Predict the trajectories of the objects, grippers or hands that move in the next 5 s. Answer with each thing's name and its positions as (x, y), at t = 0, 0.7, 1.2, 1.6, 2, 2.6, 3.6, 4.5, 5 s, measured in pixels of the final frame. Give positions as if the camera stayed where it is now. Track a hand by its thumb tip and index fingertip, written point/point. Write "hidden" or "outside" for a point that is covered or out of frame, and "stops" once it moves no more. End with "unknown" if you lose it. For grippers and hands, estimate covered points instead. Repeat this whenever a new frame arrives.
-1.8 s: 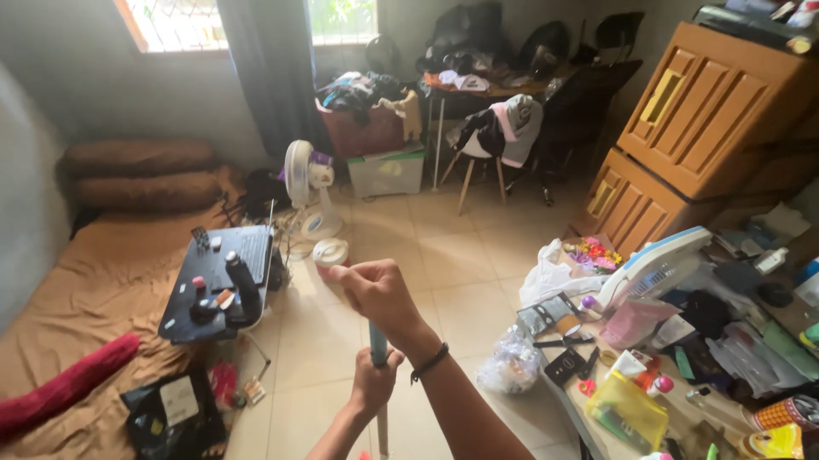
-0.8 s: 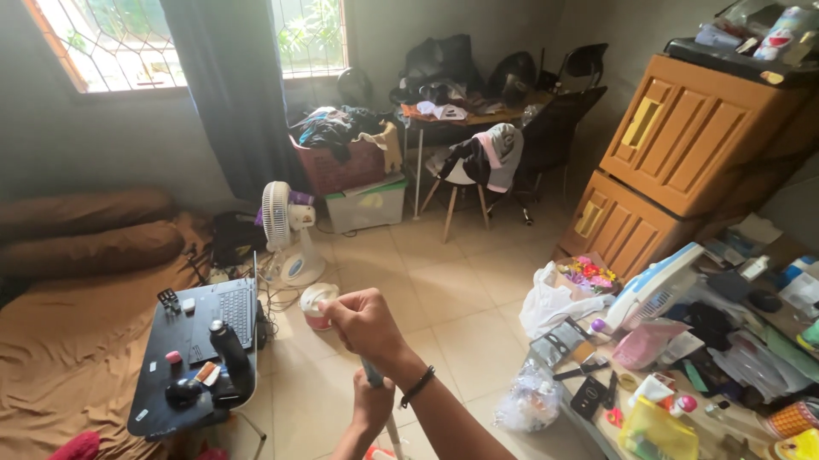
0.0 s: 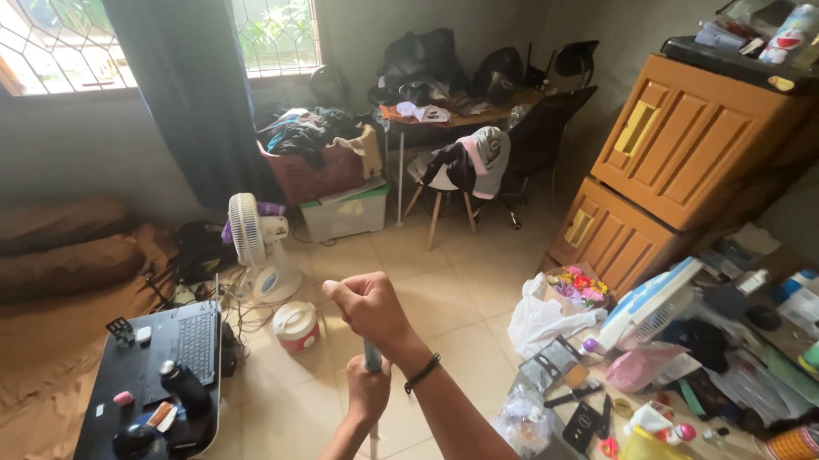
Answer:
mop with blue grip and red head: (374, 422) (397, 340) (390, 297) (370, 264) (360, 264) (357, 243) (383, 254) (386, 261) (384, 261)
left hand: (384, 357)/(379, 375) (407, 287)/(404, 301) (406, 252)/(398, 265) (383, 224)/(379, 235) (378, 226)/(372, 239) (374, 227)/(364, 241) (404, 251)/(392, 261) stops
right hand: (329, 282)/(350, 314) (367, 210)/(386, 236) (354, 164)/(369, 190) (327, 135)/(340, 160) (326, 130)/(338, 152) (361, 115)/(345, 157) (377, 111)/(378, 141) (410, 122)/(406, 155) (414, 117)/(405, 153)

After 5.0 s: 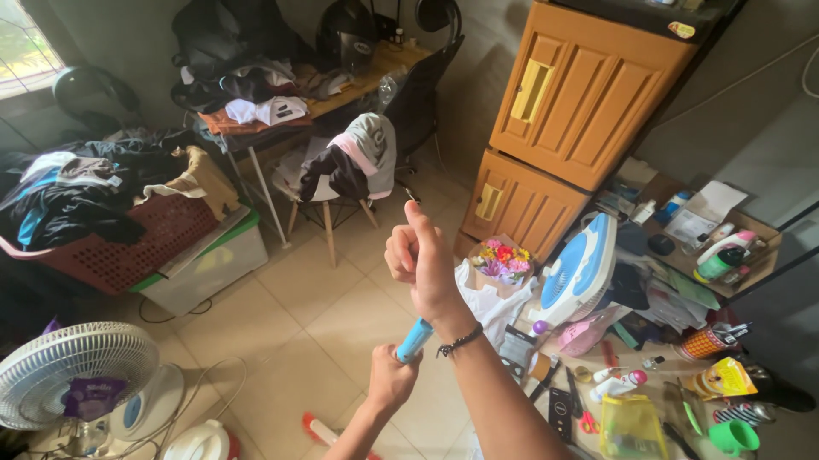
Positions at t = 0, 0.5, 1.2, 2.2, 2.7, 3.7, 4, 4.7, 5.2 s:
mop with blue grip and red head: (393, 371) (391, 373) (391, 369) (384, 364) (381, 362) (376, 364) (375, 363) (376, 363) (382, 361)
left hand: (418, 350)/(408, 369) (415, 354)/(409, 370) (410, 354)/(407, 365) (405, 348)/(400, 360) (402, 347)/(393, 362) (397, 348)/(388, 365) (397, 347)/(388, 363) (398, 348)/(389, 363) (403, 347)/(394, 361)
right hand: (416, 205)/(419, 264) (418, 208)/(413, 268) (417, 206)/(406, 270) (361, 222)/(343, 286) (395, 209)/(398, 168) (347, 227)/(369, 266) (345, 228)/(367, 264) (348, 229)/(370, 265) (374, 212)/(390, 261)

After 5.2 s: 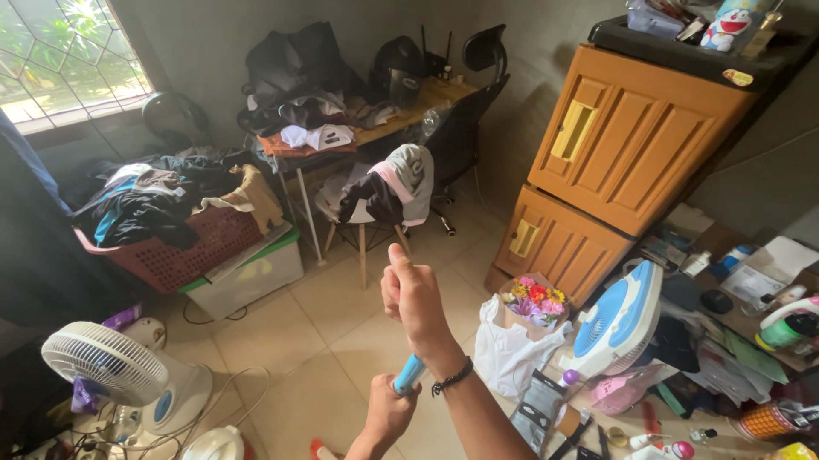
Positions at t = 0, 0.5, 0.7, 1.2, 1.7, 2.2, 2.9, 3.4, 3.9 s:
mop with blue grip and red head: (392, 397) (425, 377) (434, 370) (440, 337) (425, 305) (409, 256) (449, 212) (460, 204) (458, 205)
left hand: (415, 385)/(404, 399) (446, 364)/(438, 377) (452, 359)/(444, 372) (461, 324)/(448, 340) (443, 295)/(436, 306) (423, 250)/(421, 256) (462, 201)/(459, 211) (472, 195)/(467, 204) (469, 195)/(464, 204)
right hand: (400, 247)/(410, 297) (478, 230)/(474, 291) (480, 228)/(483, 284) (443, 242)/(457, 270) (421, 206)/(428, 233) (382, 147)/(389, 173) (451, 99)/(454, 122) (484, 90)/(474, 118) (479, 91)/(469, 118)

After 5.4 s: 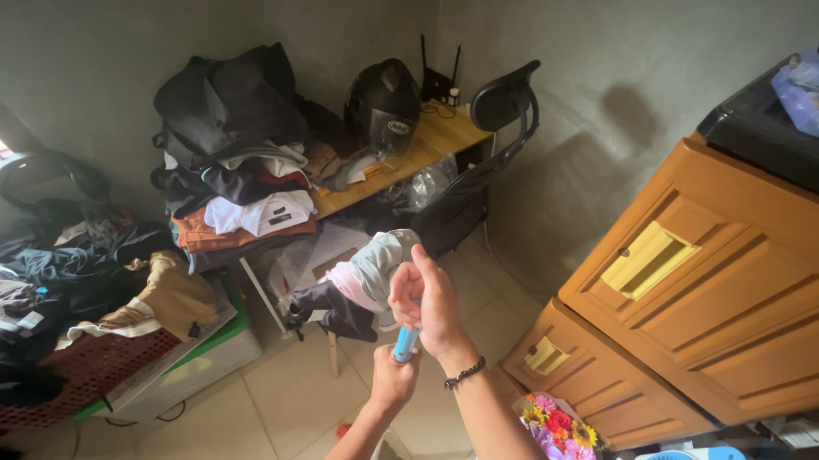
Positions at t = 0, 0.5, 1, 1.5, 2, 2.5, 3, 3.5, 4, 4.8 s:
mop with blue grip and red head: (398, 368) (395, 369) (392, 367) (384, 375) (379, 380) (378, 383) (377, 383) (375, 385) (361, 413) (366, 428)
left hand: (414, 352)/(407, 367) (411, 352)/(404, 367) (409, 347)/(406, 360) (399, 357)/(397, 369) (395, 364)/(398, 369) (393, 368)/(396, 372) (394, 372)/(394, 376) (391, 378)/(389, 383) (388, 398)/(389, 398) (389, 414)/(384, 421)
right hand: (422, 249)/(401, 299) (421, 250)/(398, 301) (406, 253)/(385, 305) (392, 268)/(371, 321) (371, 292)/(354, 347) (371, 303)/(355, 356) (382, 305)/(365, 354) (395, 312)/(375, 359) (374, 348)/(350, 402) (351, 377)/(335, 425)

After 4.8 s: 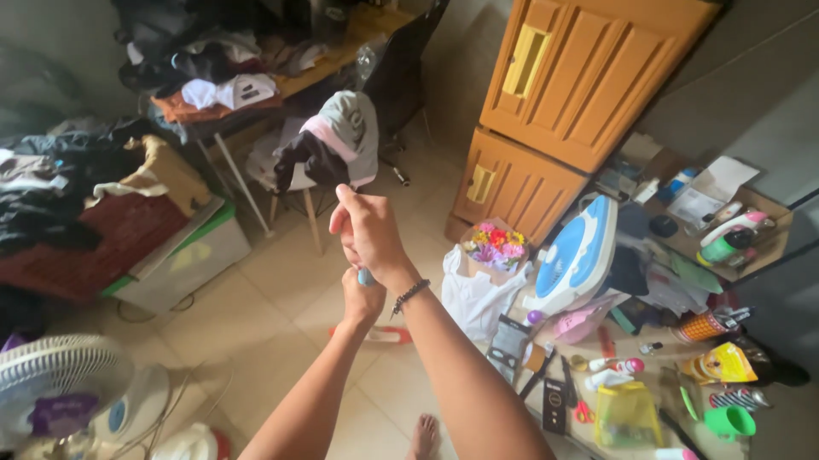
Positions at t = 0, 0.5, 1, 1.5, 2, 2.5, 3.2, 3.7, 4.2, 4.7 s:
mop with blue grip and red head: (366, 285) (362, 289) (353, 297) (348, 294) (346, 290) (347, 289) (351, 280) stops
left hand: (383, 269)/(380, 277) (377, 274)/(379, 273) (374, 276)/(374, 270) (369, 277)/(368, 275) (372, 274)/(366, 271) (366, 273)/(366, 275) (370, 267)/(369, 275) stops
right hand: (343, 188)/(340, 229) (342, 200)/(339, 237) (331, 207)/(330, 243) (326, 203)/(322, 241) (326, 199)/(322, 236) (325, 193)/(322, 228) (332, 186)/(328, 221) stops

